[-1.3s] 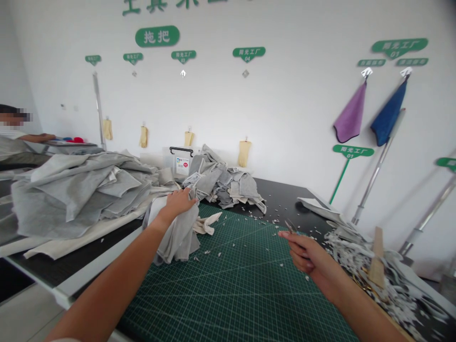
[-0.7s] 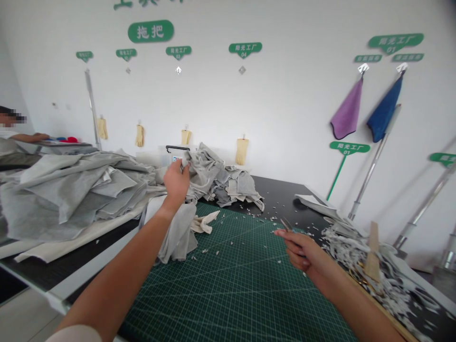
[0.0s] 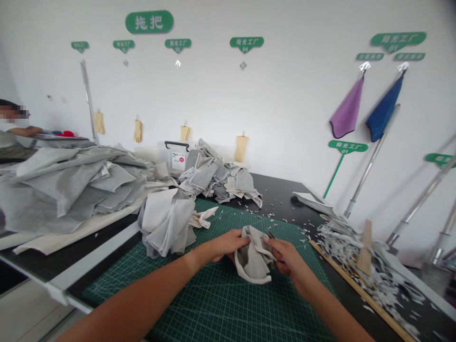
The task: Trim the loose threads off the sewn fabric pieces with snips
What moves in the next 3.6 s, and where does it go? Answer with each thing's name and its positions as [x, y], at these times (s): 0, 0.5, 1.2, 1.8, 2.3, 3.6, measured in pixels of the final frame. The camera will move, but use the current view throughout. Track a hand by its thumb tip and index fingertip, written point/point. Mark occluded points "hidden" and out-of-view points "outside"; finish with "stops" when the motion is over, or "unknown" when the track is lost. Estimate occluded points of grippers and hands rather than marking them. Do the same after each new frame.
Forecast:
grey and cream sewn fabric piece: [254, 255] [250, 244] [254, 241] [245, 261] [248, 273] [247, 293]
blue-handled thread snips: [273, 238] [285, 240] [306, 225] [279, 245] [268, 258] [276, 249]
left hand: [254, 242]/[257, 243] [236, 233]/[241, 233] [234, 235]/[237, 230] [240, 232]/[237, 241] [236, 245]/[240, 248] [268, 239]/[271, 255]
right hand: [265, 238]/[277, 252] [275, 235]/[282, 247] [296, 223]/[302, 235] [269, 238]/[267, 241] [262, 256]/[263, 261] [262, 257]/[265, 260]

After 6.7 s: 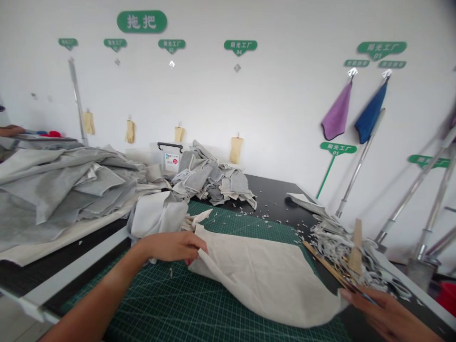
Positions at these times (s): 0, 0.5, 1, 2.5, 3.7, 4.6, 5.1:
grey and cream sewn fabric piece: [265, 277] [256, 283] [254, 281] [252, 279] [259, 284] stops
blue-handled thread snips: [362, 294] hidden hidden [231, 226] [229, 235] stops
left hand: [203, 257]/[208, 263] [199, 241]/[193, 247] [203, 237]/[202, 229] [220, 232]/[224, 224] [222, 232]/[221, 234] [221, 227]/[222, 229] [221, 227]/[221, 228]

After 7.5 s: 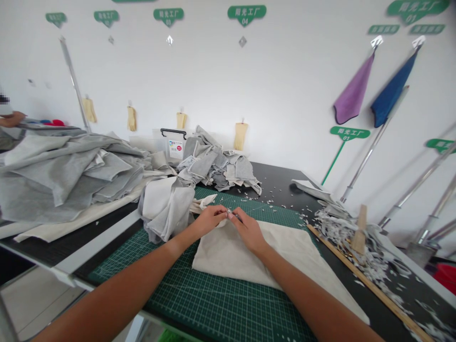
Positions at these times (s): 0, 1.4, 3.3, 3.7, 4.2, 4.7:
blue-handled thread snips: [237, 217] [235, 217] [255, 205] [283, 212] [313, 230] [311, 233]
left hand: [229, 214]/[229, 218] [230, 215]/[228, 221] [209, 210]/[214, 203] [215, 209]/[222, 204] [231, 213]/[233, 213] [228, 211]/[229, 214]
right hand: [233, 215]/[233, 221] [232, 215]/[233, 221] [249, 203]/[255, 214] [276, 211]/[284, 222] [304, 228]/[311, 244] [302, 229]/[303, 232]

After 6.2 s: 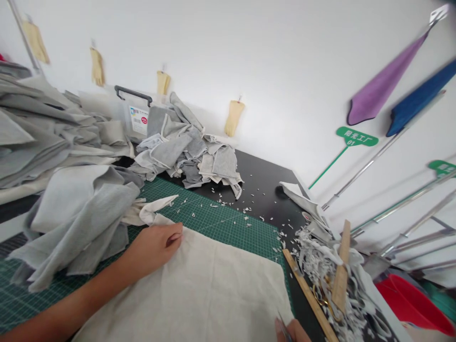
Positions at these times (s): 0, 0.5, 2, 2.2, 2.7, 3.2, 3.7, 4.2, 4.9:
grey and cream sewn fabric piece: [203, 298] [203, 298] [203, 298] [203, 298] [203, 298] [196, 322] outside [168, 327] [159, 333]
blue-handled thread snips: hidden [300, 326] [294, 317] [294, 322] [297, 312] [279, 334] [169, 330] [209, 304] [198, 302]
left hand: [180, 237]/[171, 244] [176, 240]/[161, 247] [168, 265]/[154, 272] [168, 266]/[153, 274] [164, 273]/[152, 279] [166, 279]/[169, 276] [161, 301]/[172, 315] [170, 317]/[178, 309] [176, 312]/[172, 315]

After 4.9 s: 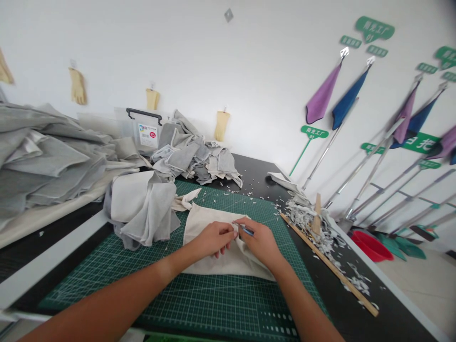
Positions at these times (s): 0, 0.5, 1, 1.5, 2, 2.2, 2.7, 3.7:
blue-handled thread snips: [246, 230] [252, 224] [246, 230] [247, 228] [250, 224] [251, 220] [247, 223] [247, 225]
left hand: [238, 232]/[233, 241] [234, 222]/[232, 230] [229, 217]/[231, 223] [229, 221]/[231, 229] [233, 221]/[236, 218] [236, 229]/[238, 220] [233, 219]/[231, 224] [235, 222]/[233, 221]
right hand: [243, 230]/[235, 225] [249, 224]/[245, 220] [244, 232]/[240, 217] [243, 228]/[238, 221] [243, 220]/[243, 229] [243, 218]/[244, 229] [239, 222]/[239, 223] [240, 222]/[237, 226]

